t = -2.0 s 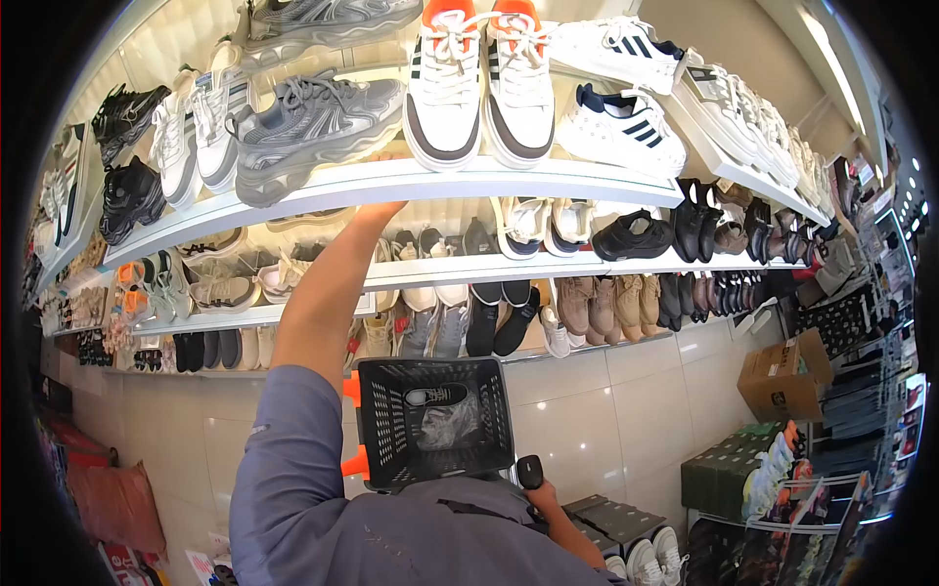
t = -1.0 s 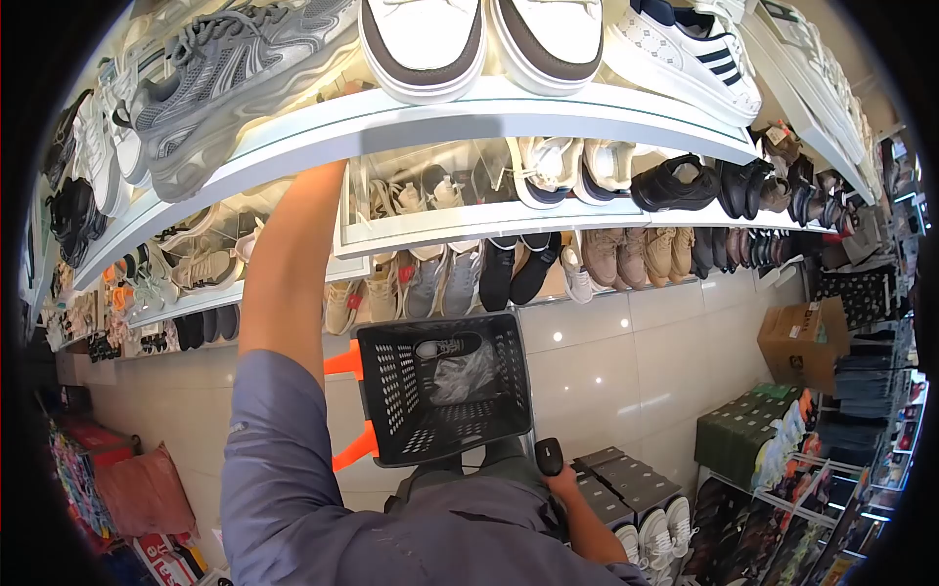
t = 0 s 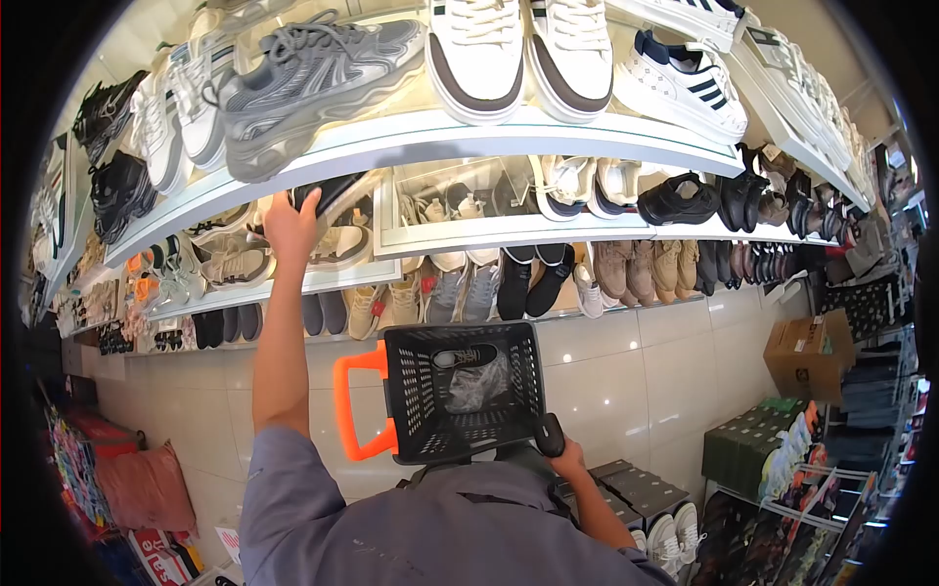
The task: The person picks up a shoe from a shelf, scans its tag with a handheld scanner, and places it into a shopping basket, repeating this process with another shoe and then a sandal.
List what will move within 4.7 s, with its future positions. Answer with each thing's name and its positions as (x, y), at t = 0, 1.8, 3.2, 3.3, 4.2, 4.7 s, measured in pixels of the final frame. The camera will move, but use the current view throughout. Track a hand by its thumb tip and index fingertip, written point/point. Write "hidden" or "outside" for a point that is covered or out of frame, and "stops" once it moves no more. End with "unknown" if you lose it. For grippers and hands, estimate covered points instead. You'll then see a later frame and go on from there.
black handheld barcode scanner: (549, 435) (607, 500) (595, 420) (578, 417) (503, 437) (502, 429)
black sneaker with cream sole and laces: (329, 192) (465, 447) (465, 407) (466, 405) (468, 386) (467, 379)
left hand: (316, 191)/(296, 193) (445, 394)/(471, 390) (476, 399)/(457, 403) (467, 387)/(452, 400) (460, 377)/(456, 382) (470, 391)/(472, 392)
right hand: (545, 455)/(554, 437) (556, 512)/(561, 499) (567, 437)/(572, 429) (555, 438)/(558, 432) (494, 442)/(499, 437) (495, 440)/(500, 433)

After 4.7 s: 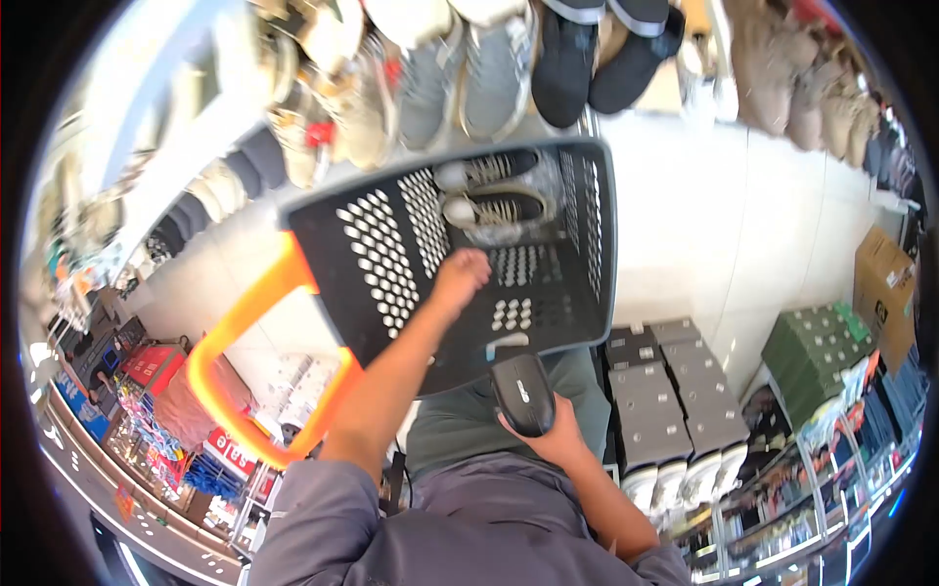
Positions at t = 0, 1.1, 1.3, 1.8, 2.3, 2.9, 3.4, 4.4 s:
black handheld barcode scanner: (522, 393) (535, 485) (525, 486) (542, 481) (547, 487) (526, 483) (494, 504) (511, 405)
right hand: (506, 418)/(518, 399) (491, 513)/(514, 491) (479, 516)/(506, 493) (498, 510)/(524, 490) (499, 511)/(519, 494) (486, 506)/(509, 489) (457, 530)/(486, 501) (508, 438)/(522, 406)

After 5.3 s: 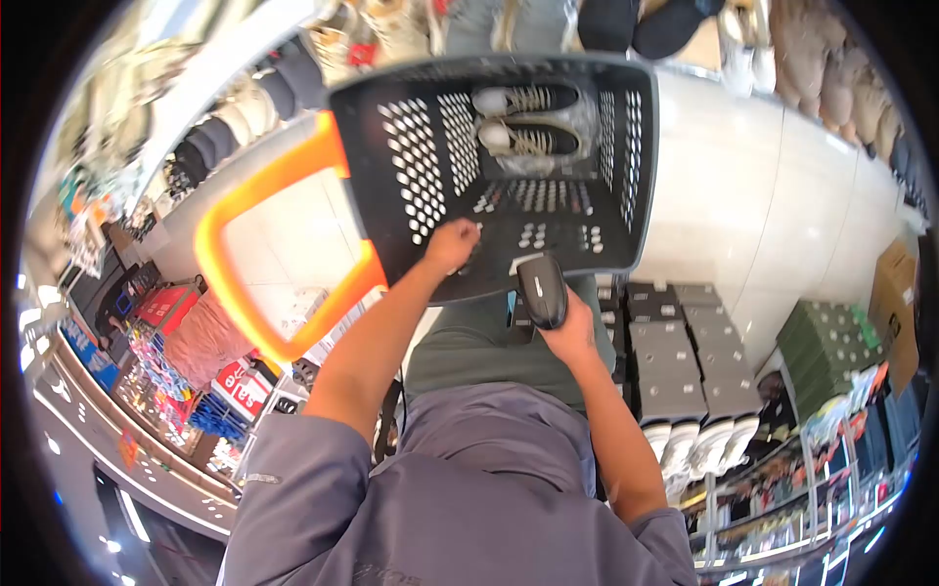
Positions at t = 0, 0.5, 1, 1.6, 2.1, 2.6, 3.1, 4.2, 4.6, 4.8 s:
black shopping basket with orange handle: (502, 173) (502, 173) (473, 211) (432, 214) (361, 213) (341, 204) (341, 198) (323, 191) (335, 192) (335, 192)
black handheld barcode scanner: (541, 290) (610, 308) (571, 317) (486, 345) (471, 336) (468, 298) (497, 281) (345, 285) (363, 283) (381, 289)
left hand: (477, 232)/(473, 234) (408, 319)/(408, 304) (264, 334)/(224, 319) (244, 323)/(211, 308) (207, 324)/(182, 309) (197, 312)/(163, 300) (196, 308)/(163, 299) (173, 303)/(173, 294) (133, 261)/(125, 249) (137, 174)/(130, 155)
right hand: (539, 312)/(550, 284) (611, 336)/(622, 311) (558, 346)/(580, 322) (478, 369)/(496, 346) (463, 361)/(481, 334) (465, 334)/(478, 304) (492, 317)/(508, 294) (345, 316)/(360, 291) (360, 315)/(375, 290) (375, 318)/(393, 296)

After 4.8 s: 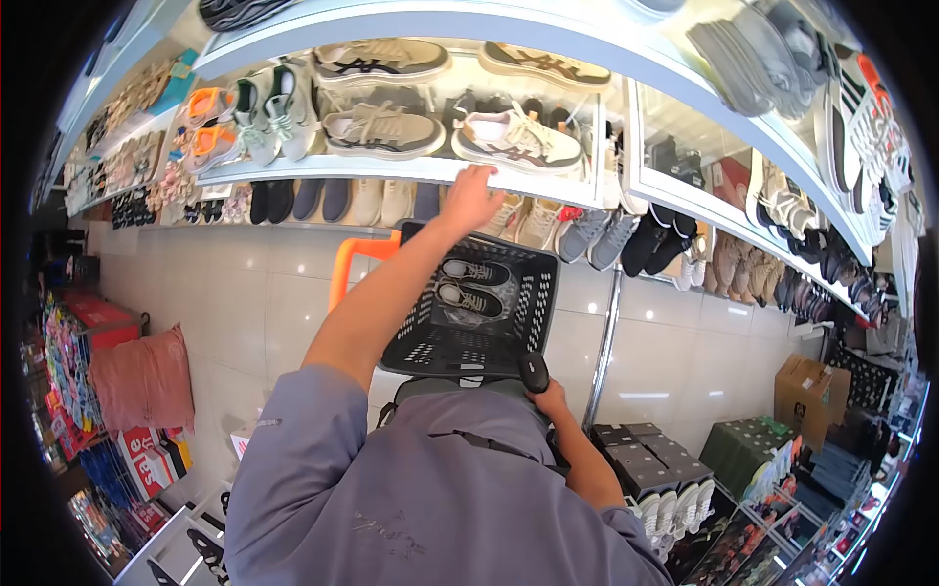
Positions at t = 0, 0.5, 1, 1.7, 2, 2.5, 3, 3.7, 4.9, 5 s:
black handheld barcode scanner: (534, 372) (564, 392) (566, 363) (549, 374) (524, 404) (491, 426) (474, 418) (488, 417) (483, 407) (493, 404)
cream sneaker with brown stripes and olive heel: (516, 144) (522, 145) (499, 225) (443, 319) (394, 342) (426, 289) (451, 273) (433, 344) (464, 343) (462, 345)
left hand: (500, 193)/(492, 172) (521, 124)/(513, 126) (467, 217)/(471, 211) (389, 279)/(411, 278) (345, 329)/(383, 309) (373, 287)/(407, 278) (398, 281)/(410, 274) (432, 414)/(429, 408) (445, 329)/(440, 336) (458, 342)/(449, 349)
right hand: (526, 392)/(537, 379) (552, 410)/(564, 401) (557, 383)/(566, 373) (533, 390)/(544, 384) (500, 423)/(513, 411) (470, 446)/(482, 432) (458, 437)/(469, 425) (470, 440)/(481, 429) (474, 428)/(486, 416) (482, 423)/(494, 410)

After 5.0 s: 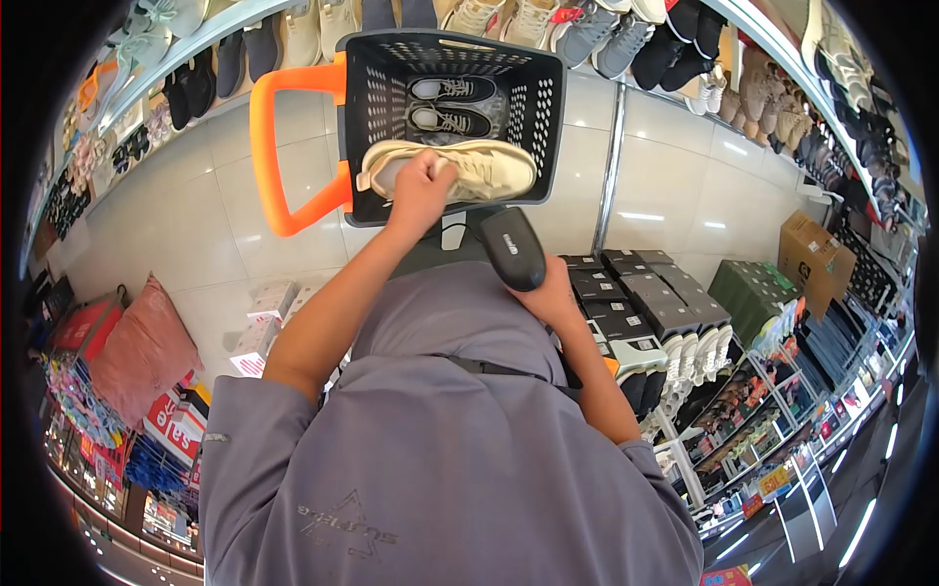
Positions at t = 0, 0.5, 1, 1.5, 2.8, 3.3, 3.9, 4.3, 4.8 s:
black handheld barcode scanner: (512, 248) (673, 197) (697, 254) (718, 319) (759, 408) (739, 403) (784, 376) (808, 360) (811, 365)
cream sneaker with brown stripes and olive heel: (455, 171) (586, 224) (647, 363) (611, 318) (631, 392) (606, 403) (713, 470) (694, 335) (716, 351)
white foam shoe insert: hidden hidden hidden hidden hidden hidden (344, 328) (258, 324) (690, 532)
left hand: (450, 168)/(439, 180) (571, 342)/(567, 331) (590, 454)/(587, 438) (549, 349)/(574, 293) (558, 398)/(591, 358) (463, 445)/(485, 377) (351, 380)/(348, 247) (267, 435)/(189, 185) (639, 493)/outside
right hand: (502, 276)/(515, 255) (639, 230)/(635, 180) (653, 340)/(623, 255) (629, 345)/(692, 243) (644, 434)/(754, 353) (614, 416)/(743, 357) (831, 435)/(827, 355) (735, 401)/(785, 278) (729, 413)/(786, 299)

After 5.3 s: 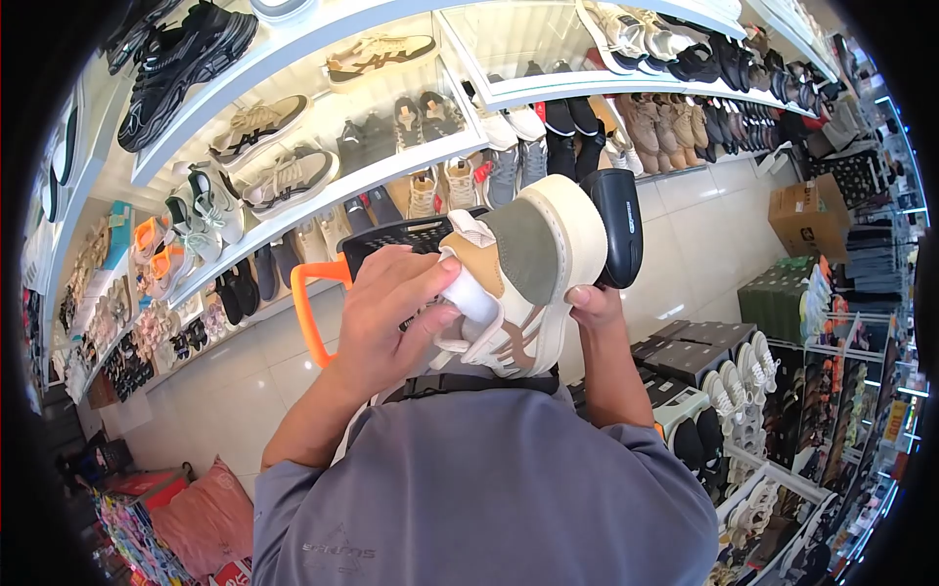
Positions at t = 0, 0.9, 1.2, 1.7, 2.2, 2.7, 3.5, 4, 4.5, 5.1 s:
black handheld barcode scanner: (616, 227) (469, 210) (548, 199) (529, 329) (525, 345) (504, 348) (517, 314) (518, 307) (486, 329) (502, 323)
cream sneaker with brown stripes and olive heel: (516, 275) (406, 262) (415, 271) (429, 310) (437, 307) (452, 312) stops
left hand: (455, 313)/(454, 265) (389, 284)/(392, 262) (351, 257)/(370, 252) (399, 305)/(410, 310) (426, 306)/(432, 315) (440, 329)/(442, 331) (451, 304)/(450, 301) (393, 211)/(390, 213) (368, 66)/(366, 64) (353, 60)/(344, 55)
right hand: (567, 294)/(560, 217) (431, 288)/(463, 205) (511, 226)/(516, 203) (522, 346)/(532, 326) (532, 358)/(530, 336) (520, 353)/(508, 337) (525, 325)/(528, 311) (521, 325)/(525, 309) (486, 348)/(495, 331) (503, 340)/(512, 326)

